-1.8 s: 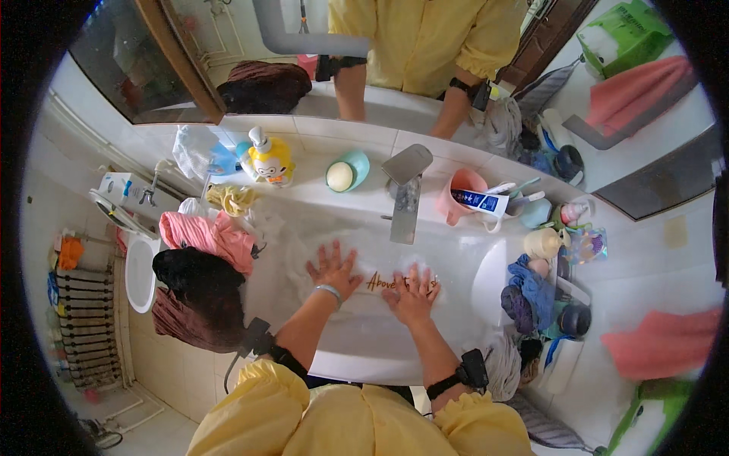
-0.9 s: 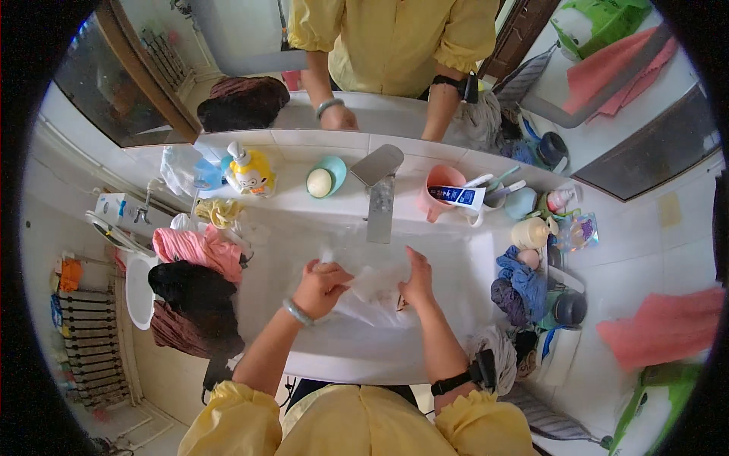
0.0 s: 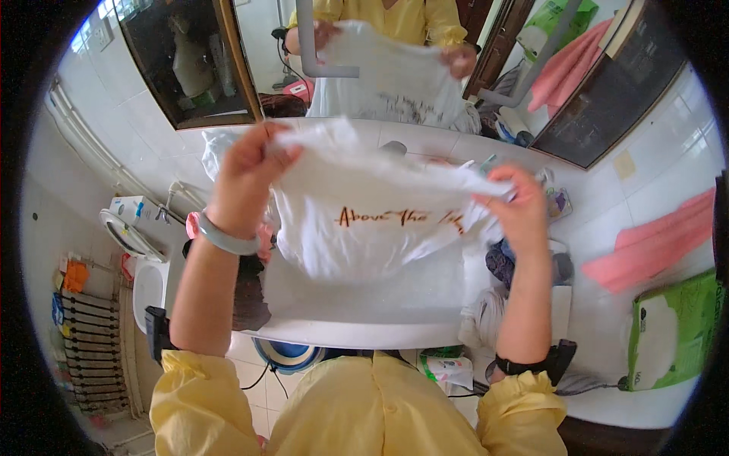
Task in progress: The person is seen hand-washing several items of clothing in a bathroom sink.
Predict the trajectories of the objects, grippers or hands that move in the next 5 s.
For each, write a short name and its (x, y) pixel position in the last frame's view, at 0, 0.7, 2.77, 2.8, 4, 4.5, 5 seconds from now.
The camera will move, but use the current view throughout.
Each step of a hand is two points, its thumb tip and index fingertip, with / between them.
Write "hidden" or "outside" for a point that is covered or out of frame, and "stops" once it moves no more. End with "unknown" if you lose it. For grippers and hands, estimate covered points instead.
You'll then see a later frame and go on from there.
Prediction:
white T-shirt with brown lettering: (376, 217) (374, 231) (402, 188) (400, 193) (381, 255) (389, 200) (459, 201)
left hand: (297, 151)/(299, 139) (305, 221)/(304, 206) (348, 108)/(347, 87) (347, 131)/(346, 113) (352, 262)/(350, 260) (372, 260)/(320, 192) (385, 207)/(391, 182)
right hand: (475, 196)/(489, 181) (436, 221)/(442, 206) (516, 120)/(523, 104) (497, 142)/(500, 125) (414, 257)/(417, 250) (412, 159)/(414, 157) (557, 205)/(545, 192)

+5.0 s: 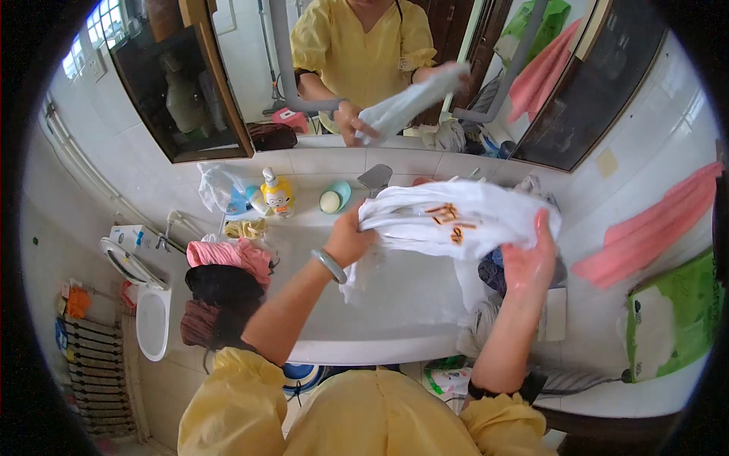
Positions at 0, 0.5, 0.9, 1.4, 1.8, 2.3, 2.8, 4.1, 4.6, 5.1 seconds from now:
white T-shirt with brown lettering: (444, 219) (365, 275) (338, 278) (365, 287) (372, 293) (374, 312) (491, 314) (490, 321) stops
pink garment: (230, 255) (230, 255) (230, 255) (230, 255) (230, 255) (230, 255) (230, 255) (230, 255) (227, 265) (312, 282)
bundle of black and brown clothes: (220, 303) (220, 303) (220, 303) (220, 303) (220, 303) (220, 303) (220, 303) (227, 312) (225, 316) (227, 320)
left hand: (375, 230)/(379, 205) (381, 311)/(400, 298) (296, 255)/(302, 248) (336, 249)/(350, 256) (375, 264)/(375, 263) (381, 287)/(371, 282) (443, 264)/(424, 260) (236, 298)/(213, 284) (237, 310)/(210, 295) (236, 311)/(209, 297)
right hand: (538, 214)/(527, 202) (390, 258)/(362, 260) (383, 268)/(367, 266) (393, 270)/(368, 278) (370, 317)/(371, 293) (377, 335)/(389, 303) (490, 338)/(515, 307) (273, 281)/(284, 231) (264, 271)/(256, 243) (341, 291)/(334, 262)

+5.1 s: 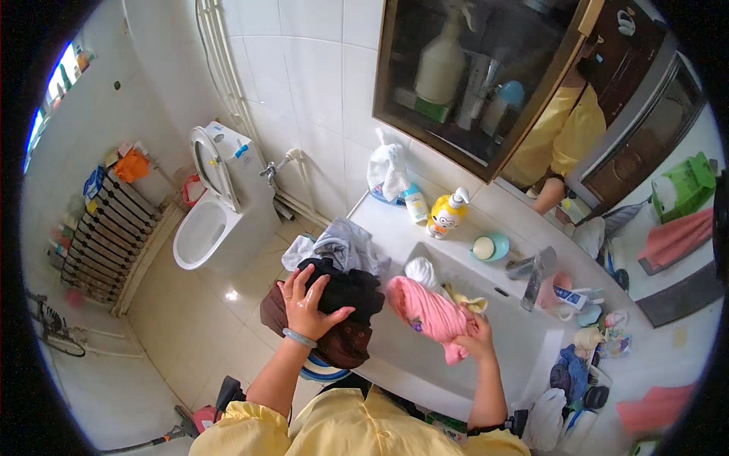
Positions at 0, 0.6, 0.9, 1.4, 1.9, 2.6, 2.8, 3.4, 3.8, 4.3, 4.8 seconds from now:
pink garment: (431, 312) (447, 324) (480, 368) stops
gray garment: (346, 245) (346, 245) (343, 244) (437, 308) (457, 319) stops
bundle of black and brown clothes: (330, 310) (327, 310) (331, 309) (331, 309) (331, 316) (331, 306) (330, 303) (326, 297) (327, 298) (354, 303) (353, 307)
left hand: (350, 309)/(326, 279) (348, 311)/(325, 282) (346, 318)/(321, 289) (343, 311)/(320, 285) (327, 332)/(307, 304) (332, 314)/(316, 288) (327, 328)/(297, 293) (335, 305)/(297, 288) (335, 314)/(296, 296) (337, 319)/(301, 294) (508, 409)/(503, 382)
right hand: (455, 336)/(463, 306) (442, 315)/(462, 302) (348, 268)/(365, 239) (442, 314)/(453, 293) (462, 334)/(476, 318) (330, 356)/(329, 317) (344, 348)/(340, 308) (341, 279)/(348, 266) (337, 286)/(346, 271) (413, 332)/(433, 307) (550, 434)/(549, 436)

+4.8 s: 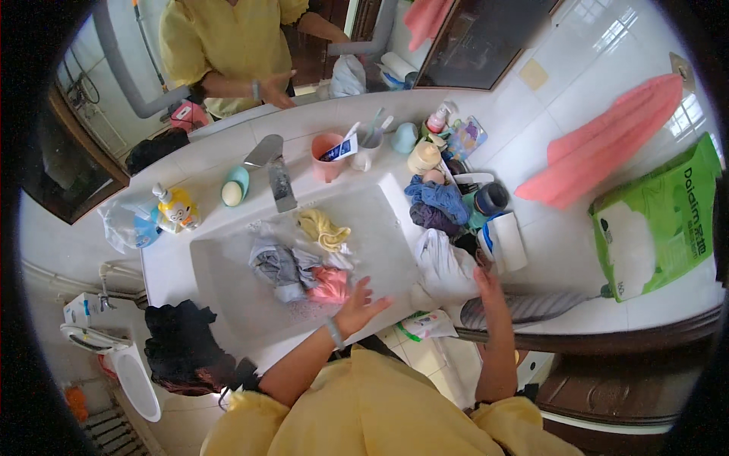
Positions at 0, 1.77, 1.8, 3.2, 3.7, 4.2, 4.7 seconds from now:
white T-shirt with brown lettering: (445, 264) (146, 266) (146, 263) (145, 256) stops
off-white wrung garment: (431, 287) (173, 288) (173, 282) stops
small yellow garment: (323, 229) (323, 229) (323, 229) (347, 229) (348, 231) (353, 244) (354, 235)
left hand: (388, 299)/(367, 274) (136, 272)/(150, 267) (137, 268)/(151, 264) (325, 274)/(301, 260) (329, 250)/(337, 252) (338, 231)/(355, 232) (336, 242)/(351, 242)
right hand: (476, 273)/(484, 270) (161, 253)/(170, 248) (161, 247)/(171, 243) (356, 246)/(356, 231) (360, 236)/(352, 227) (344, 269)/(352, 240) (370, 226)/(375, 219)

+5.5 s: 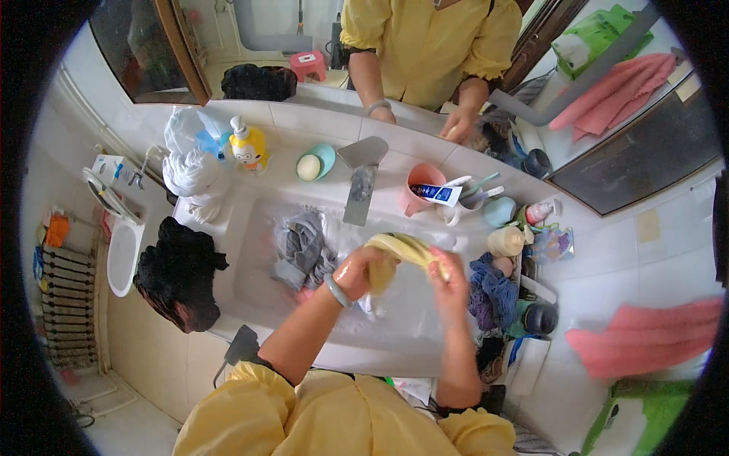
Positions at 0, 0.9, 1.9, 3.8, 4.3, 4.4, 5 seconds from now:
small yellow garment: (396, 253) (359, 298) (335, 259) (192, 215) stops
white shirt with blue print: (346, 243) (346, 243) (346, 243) (361, 254) (361, 273) (353, 265) (348, 296)
left hand: (380, 254)/(396, 249) (353, 285)/(371, 265) (331, 276)/(334, 275) (305, 294)/(310, 273) (369, 305)/(330, 252) (358, 284)/(334, 241) (349, 274)/(348, 257)
right hand: (425, 266)/(428, 251) (363, 304)/(358, 309) (348, 288)/(370, 251) (373, 262)/(379, 256) (400, 238)/(401, 237) (401, 242)/(402, 242) (351, 292)/(360, 273)

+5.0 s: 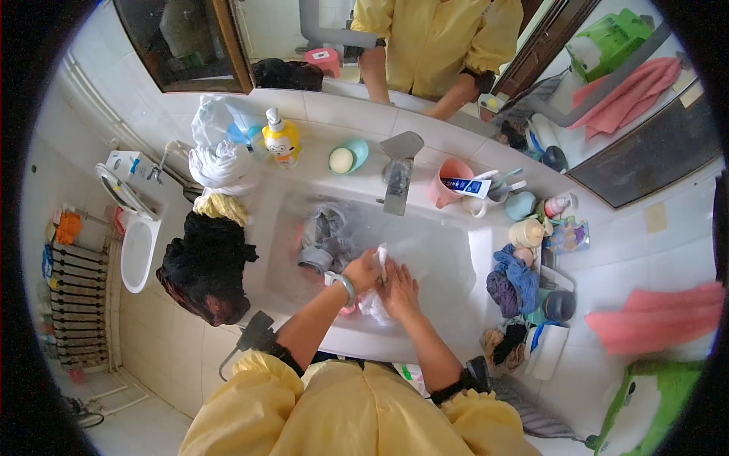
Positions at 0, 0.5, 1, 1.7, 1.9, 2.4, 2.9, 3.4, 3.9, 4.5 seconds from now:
white shirt with blue print: (375, 287) (370, 278) (398, 243) (388, 270) (359, 260) (361, 267) (385, 255) (445, 178) (411, 229) (385, 310)
left hand: (376, 266)/(374, 249) (351, 287)/(351, 268) (344, 216)/(337, 207) (352, 269)/(357, 247) (365, 297)/(372, 269) (359, 289)/(356, 275) (327, 245)/(330, 236) outside (314, 130)/(327, 101) (354, 325)/(357, 310)
right hand: (379, 284)/(388, 265) (393, 266)/(393, 261) (486, 237)/(486, 226) (433, 264)/(441, 249) (387, 291)/(395, 265) (381, 288)/(386, 263) (446, 264)/(442, 263) (688, 179)/(666, 151) (579, 206)/(576, 191) (478, 362)/(475, 350)

